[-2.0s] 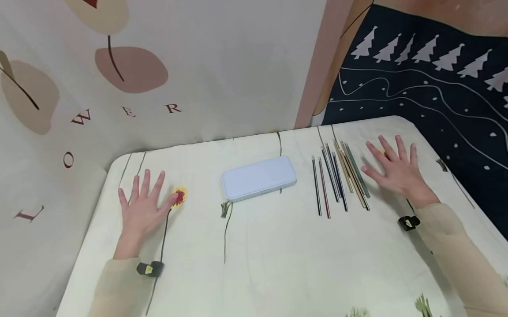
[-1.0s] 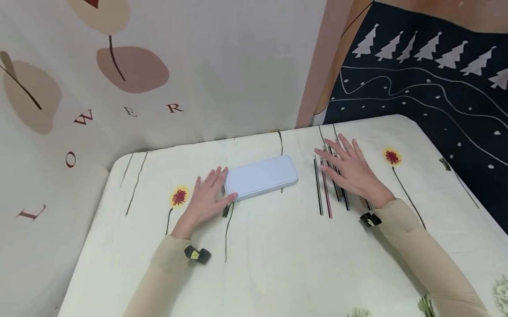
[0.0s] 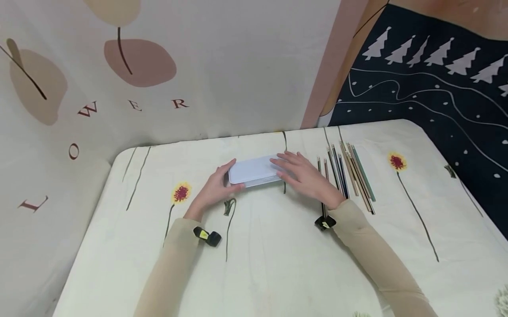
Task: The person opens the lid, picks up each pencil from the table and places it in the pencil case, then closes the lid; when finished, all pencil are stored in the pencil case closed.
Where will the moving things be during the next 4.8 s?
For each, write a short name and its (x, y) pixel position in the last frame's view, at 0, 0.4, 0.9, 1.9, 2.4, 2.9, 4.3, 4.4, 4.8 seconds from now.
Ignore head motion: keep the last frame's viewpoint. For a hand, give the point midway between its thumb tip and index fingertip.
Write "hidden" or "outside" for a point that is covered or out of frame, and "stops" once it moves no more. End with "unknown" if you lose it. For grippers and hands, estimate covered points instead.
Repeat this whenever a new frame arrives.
right hand: (268, 167) (259, 169) (261, 166) (263, 164) (264, 166) (264, 161) (282, 136) (282, 134) (285, 131)

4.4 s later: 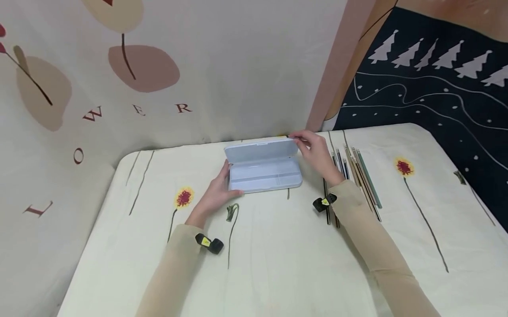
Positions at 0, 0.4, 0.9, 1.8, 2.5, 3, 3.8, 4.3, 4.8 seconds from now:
right hand: (286, 138) (289, 135) (290, 133) (311, 145) (338, 153) (359, 158) (366, 166) (363, 170) (359, 171)

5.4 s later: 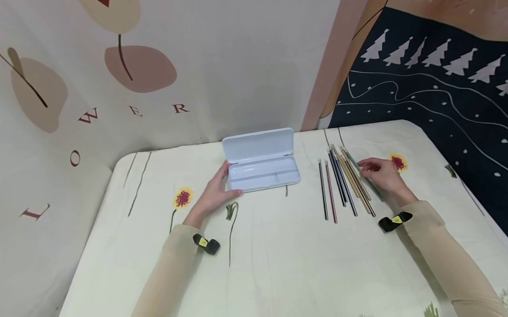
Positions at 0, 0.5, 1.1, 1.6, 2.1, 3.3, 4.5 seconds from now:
teal pencil: (362, 173) (355, 167) (347, 163) (335, 158) (324, 159) (290, 164) (261, 166)
right hand: (354, 167) (354, 166) (342, 158) (328, 155) (317, 157) (284, 162) (257, 165)

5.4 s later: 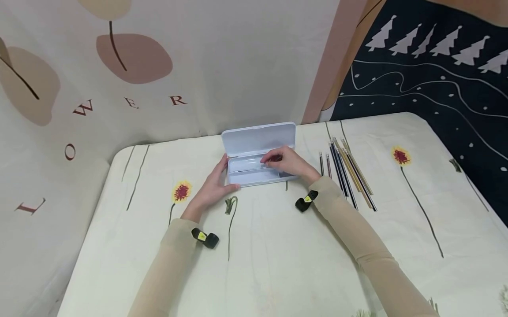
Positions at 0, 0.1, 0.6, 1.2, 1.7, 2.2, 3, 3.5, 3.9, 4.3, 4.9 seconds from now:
right hand: (258, 165) (258, 164) (262, 163) (274, 164) (294, 168) (321, 172) (348, 169) (353, 167) (354, 167) (356, 168) (358, 160)

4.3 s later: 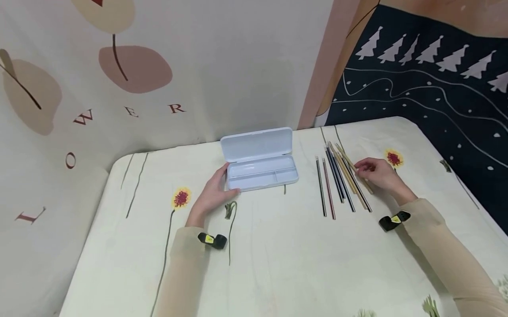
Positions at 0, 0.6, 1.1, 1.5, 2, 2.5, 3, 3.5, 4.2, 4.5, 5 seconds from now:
tan pencil: (355, 169) (356, 163) (343, 162) (330, 162) (316, 165) (301, 166) (286, 165) (268, 166) (263, 169) stops
right hand: (351, 170) (353, 162) (341, 163) (330, 164) (316, 167) (300, 168) (284, 167) (270, 166) (262, 166) (262, 166) (275, 158)

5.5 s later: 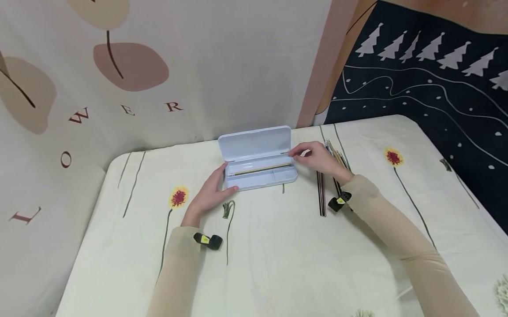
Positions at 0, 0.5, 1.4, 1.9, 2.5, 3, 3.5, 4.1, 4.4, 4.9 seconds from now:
black striped pencil: (355, 184) (355, 184) (355, 184) (355, 184) (355, 182) (352, 181) (352, 179) (343, 169) (337, 166) (326, 164)
right hand: (286, 156) (301, 157) (331, 159) (341, 165) (345, 170) (339, 169) (338, 169) (334, 167) (327, 165) (315, 162)

